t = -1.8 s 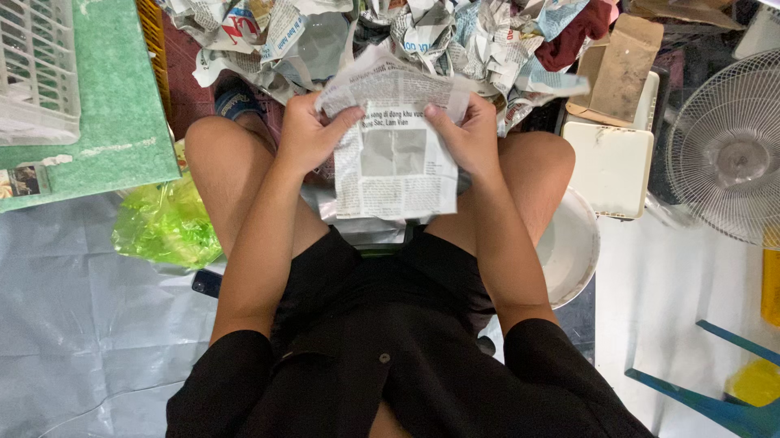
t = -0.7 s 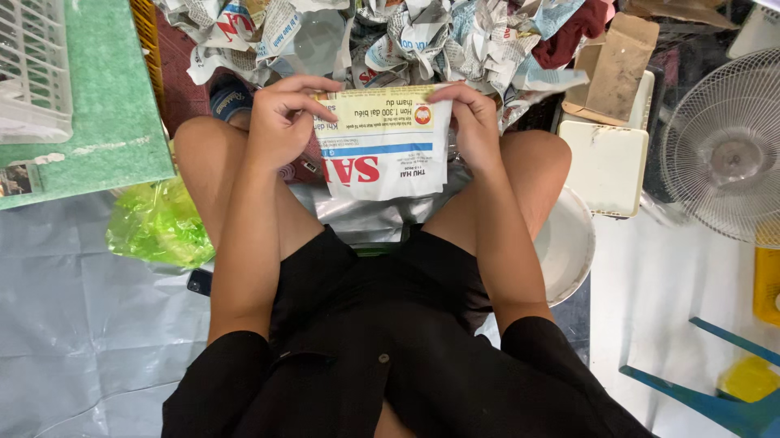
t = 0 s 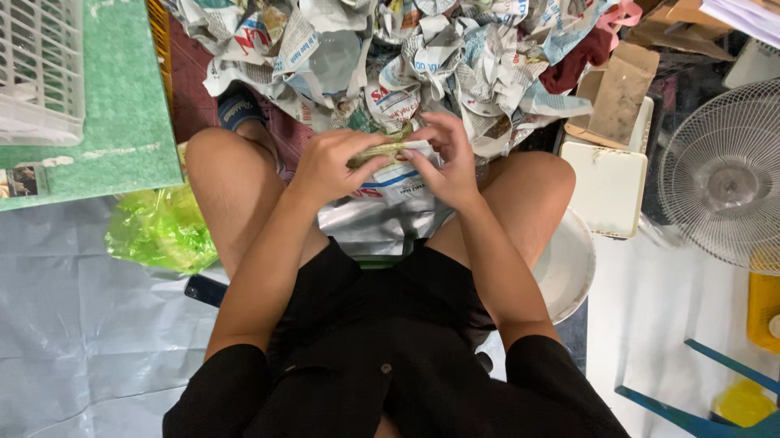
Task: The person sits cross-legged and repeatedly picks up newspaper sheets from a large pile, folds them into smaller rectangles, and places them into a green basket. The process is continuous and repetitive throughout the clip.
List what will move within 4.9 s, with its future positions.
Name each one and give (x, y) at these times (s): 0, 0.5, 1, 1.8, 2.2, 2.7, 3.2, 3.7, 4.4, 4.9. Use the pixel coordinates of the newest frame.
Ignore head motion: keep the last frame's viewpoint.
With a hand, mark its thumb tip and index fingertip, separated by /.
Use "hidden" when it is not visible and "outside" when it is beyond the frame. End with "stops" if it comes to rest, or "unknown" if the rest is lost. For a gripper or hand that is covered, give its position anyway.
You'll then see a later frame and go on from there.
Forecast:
newspaper sheet with red masthead and green and yellow panels: (395, 168) (407, 160) (408, 163) (410, 169) (409, 172) (403, 183) (385, 126) (389, 150) (381, 164) (400, 153)
left hand: (389, 162)/(384, 141) (382, 150)/(372, 146) (392, 161)/(391, 137) (409, 154)/(408, 137) (399, 142)/(392, 143) (404, 183)/(396, 172) (370, 131)/(369, 124) (349, 137)/(356, 143) (383, 150)/(381, 140) (364, 134)/(348, 140)
right hand: (410, 154)/(426, 119) (465, 123)/(461, 120) (431, 140)/(427, 140) (423, 141)/(424, 139) (451, 115)/(439, 121) (412, 147)/(412, 139) (414, 133)/(413, 120) (438, 125)/(427, 128) (402, 144)/(402, 144) (451, 110)/(451, 124)

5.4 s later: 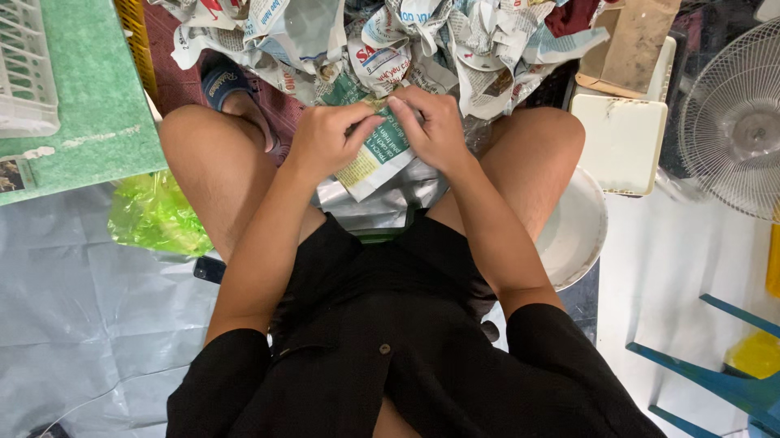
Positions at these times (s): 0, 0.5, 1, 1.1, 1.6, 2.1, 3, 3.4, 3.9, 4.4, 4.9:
newspaper sheet with red masthead and green and yellow panels: (377, 151) (399, 144) (388, 109) (395, 126) (382, 107) (386, 120) (381, 133) (388, 128) (365, 131) (225, 174) outside
left hand: (381, 120)/(374, 118) (377, 131)/(376, 116) (375, 107)/(374, 91) (377, 109)/(376, 100) (339, 93)/(361, 81) (377, 107)/(378, 91) (385, 112)/(378, 106) (381, 112)/(368, 109) (354, 107)/(349, 98) (202, 164)/(187, 153) outside
right hand: (395, 101)/(391, 101) (416, 93)/(410, 95) (400, 105)/(398, 84) (400, 116)/(399, 96) (395, 96)/(389, 85) (402, 86)/(396, 90) (394, 96)/(391, 93) (406, 86)/(400, 83) (377, 81)/(370, 76) (216, 112)/(206, 106) (221, 207)/(195, 196)

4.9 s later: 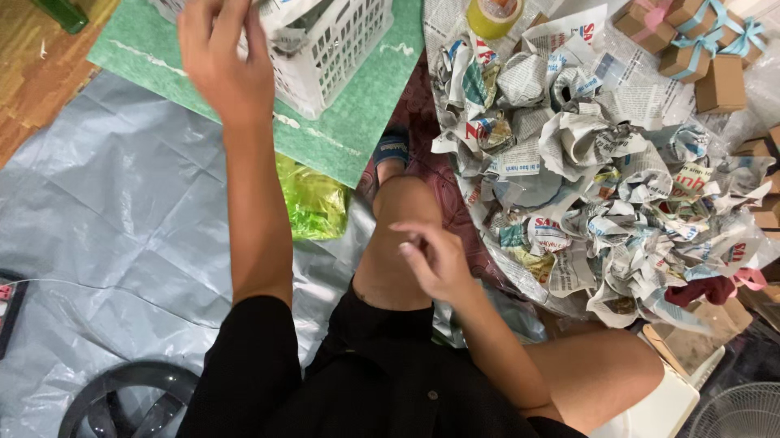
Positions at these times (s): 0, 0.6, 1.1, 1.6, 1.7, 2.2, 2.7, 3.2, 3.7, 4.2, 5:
newspaper sheet with blue headline: (645, 180) (645, 180) (645, 180) (645, 180) (645, 180) (639, 171) (634, 205) (582, 215) (587, 212) (582, 205) (572, 204)
left hand: (255, 15)/(251, 0) (515, 200)/(532, 192) (529, 196)/(544, 184) (545, 261)/(575, 258) (546, 261)/(578, 257) (542, 265)/(573, 246) (544, 238)/(567, 198) (537, 227)/(555, 193) (535, 220)/(549, 184) (534, 208)/(546, 176) (532, 211)/(534, 169)
right hand: (405, 244)/(398, 227) (450, 254)/(439, 242) (559, 239)/(558, 226) (613, 198)/(637, 174) (608, 198)/(627, 174) (626, 184)/(630, 176) (635, 220)/(640, 214) (542, 240)/(555, 228) (553, 242)/(569, 243) (528, 239)/(562, 228) (517, 268)/(532, 242)

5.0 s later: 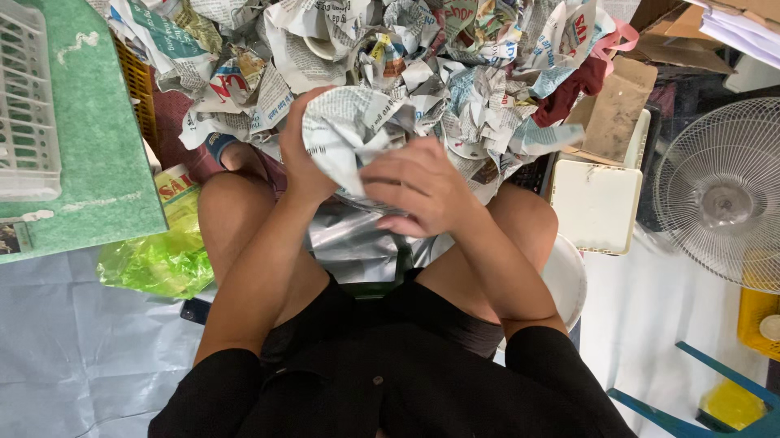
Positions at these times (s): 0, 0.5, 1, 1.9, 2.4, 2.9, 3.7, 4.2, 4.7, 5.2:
newspaper sheet with blue headline: (353, 137) (370, 140) (384, 155) (400, 155) (420, 130) (426, 169) (428, 193) (429, 186) (428, 187) (426, 177)
blue ceramic cup: hidden (377, 165) (397, 172) (467, 184) (483, 13) outside outside outside outside outside
left hand: (366, 134)/(328, 88) (377, 160)/(354, 113) (391, 186)/(376, 125) (377, 160)/(377, 134) (382, 154)/(385, 134) (380, 183)/(393, 179) (381, 179)/(394, 190) (380, 171)/(399, 181) (380, 172)/(393, 185) (373, 166)/(387, 176)
right hand: (372, 224)/(366, 187) (401, 172)/(391, 155) (399, 181)/(397, 168) (501, 178)/(500, 170) (533, 14)/(524, 19) outside outside outside outside outside

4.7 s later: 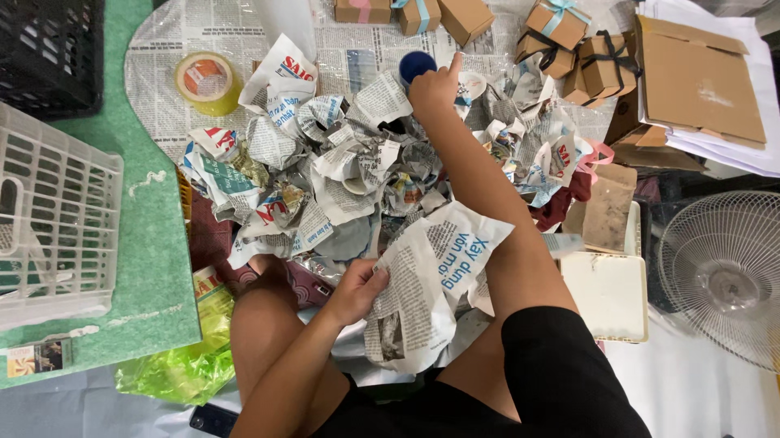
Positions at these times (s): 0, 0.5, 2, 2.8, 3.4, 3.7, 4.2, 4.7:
newspaper sheet with blue headline: (429, 283) (427, 273) (398, 231) (409, 268) (408, 265) (407, 272) (410, 282) (407, 293)
left hand: (385, 273)/(397, 282) (378, 266)/(391, 273) (358, 241)/(359, 232) (348, 241)/(349, 222) (368, 247)/(358, 233) (354, 236)/(354, 232) stops
right hand: (423, 88)/(426, 96) (421, 65)/(432, 43) (452, 224)/(453, 220) (454, 223)/(455, 232) (448, 222)/(454, 217) (463, 233)/(450, 229) (454, 220)/(456, 212) (473, 221)/(466, 212)

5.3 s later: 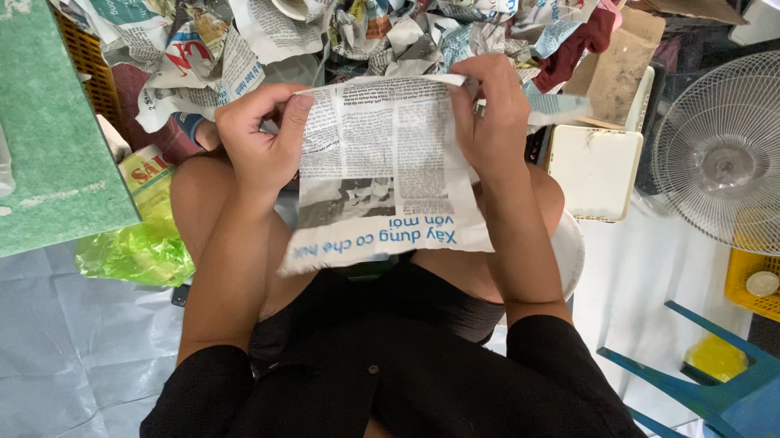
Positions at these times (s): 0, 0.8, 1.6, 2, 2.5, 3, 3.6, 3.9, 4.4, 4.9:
newspaper sheet with blue headline: (384, 170) (376, 166) (331, 130) (363, 136) (349, 149) (357, 185) (370, 160) (374, 156) (365, 179) (388, 148)
left hand: (309, 93)/(305, 91) (312, 96)/(310, 92) (234, 77)/(237, 68) (284, 149)/(289, 137) (279, 120)/(284, 93) (343, 136)/(340, 134) (348, 143)/(338, 129) (356, 146)/(340, 139) (360, 151)/(342, 144) (331, 131)/(296, 130)
right hand: (458, 81)/(459, 69) (464, 74)/(443, 54) (388, 109)/(390, 91) (418, 98)/(411, 75) (431, 130)/(403, 132) (429, 151)/(385, 132) (396, 126)/(403, 116) (393, 122)/(401, 107) (386, 132)/(390, 118) (460, 78)/(461, 77)

